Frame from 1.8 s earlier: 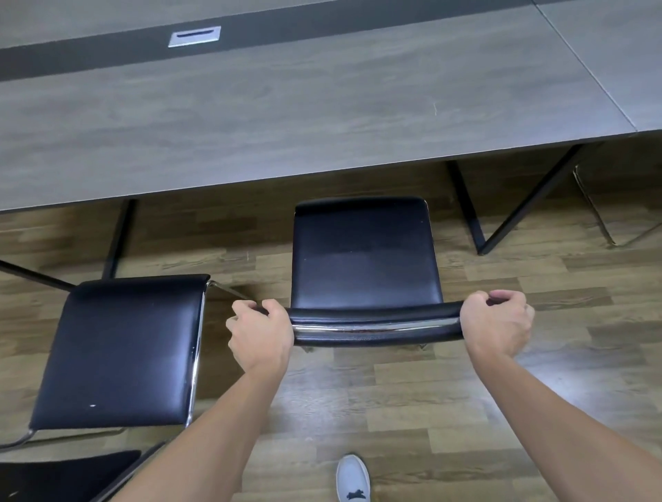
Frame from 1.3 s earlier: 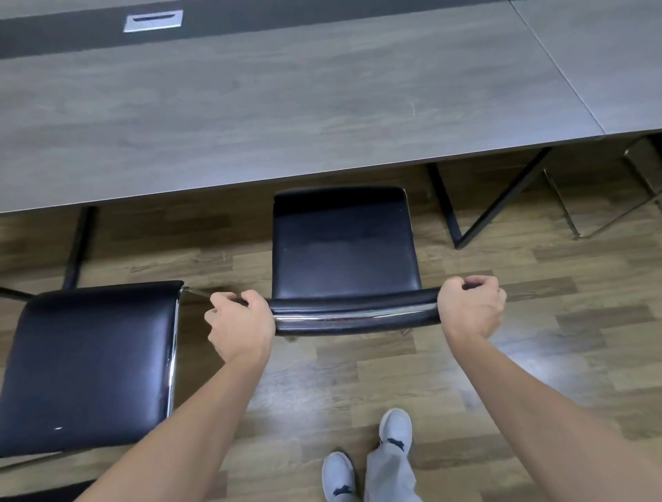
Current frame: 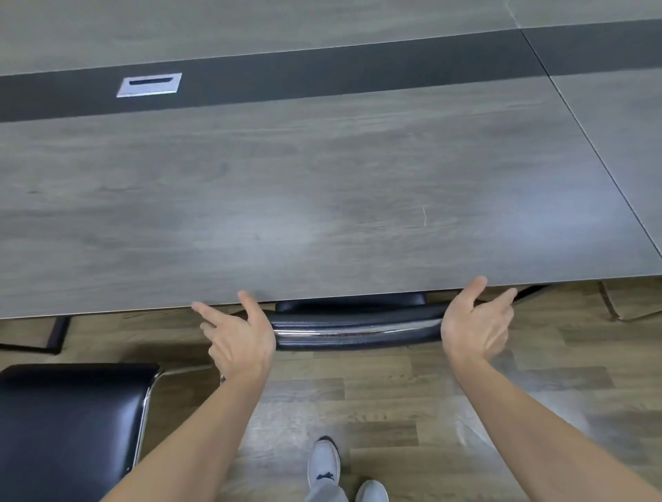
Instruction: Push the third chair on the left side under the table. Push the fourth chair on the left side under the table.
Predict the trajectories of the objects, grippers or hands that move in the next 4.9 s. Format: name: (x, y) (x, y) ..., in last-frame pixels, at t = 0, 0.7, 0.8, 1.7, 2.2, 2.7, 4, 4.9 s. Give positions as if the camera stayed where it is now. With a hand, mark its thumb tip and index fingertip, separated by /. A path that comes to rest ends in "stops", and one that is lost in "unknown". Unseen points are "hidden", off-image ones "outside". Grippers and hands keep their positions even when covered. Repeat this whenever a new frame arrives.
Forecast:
black chair with chrome frame: (356, 321) (354, 317) (355, 317) (351, 288) stops
left hand: (237, 295)/(191, 308) (243, 285)/(199, 296) (253, 287)/(208, 297) (179, 347)/(170, 241) unknown
right hand: (488, 280)/(521, 291) (473, 274)/(515, 285) (465, 277)/(509, 285) (561, 296)/(559, 208) unknown

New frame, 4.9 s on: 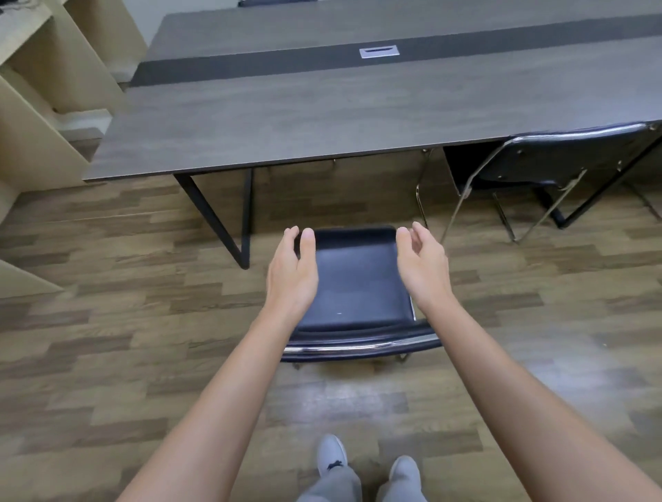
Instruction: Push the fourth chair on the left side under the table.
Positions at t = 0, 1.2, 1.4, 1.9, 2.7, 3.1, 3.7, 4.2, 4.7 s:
black chair with chrome frame: (355, 305) (351, 314) (352, 314) (350, 313) (348, 295) (341, 274) (332, 245) (330, 235) (329, 222)
left hand: (306, 230)/(295, 223) (295, 333)/(258, 331) (292, 334)/(263, 334) (273, 333)/(267, 333) (275, 307)/(269, 307) (269, 272)/(264, 274) (262, 227)/(250, 229) (263, 193)/(243, 198) (262, 164)/(238, 173)
right hand: (404, 229)/(415, 222) (428, 322)/(434, 320) (430, 322)/(461, 316) (434, 318)/(444, 315) (428, 288)/(437, 286) (413, 257)/(422, 257) (392, 217)/(401, 218) (387, 190)/(396, 195) (381, 154)/(404, 161)

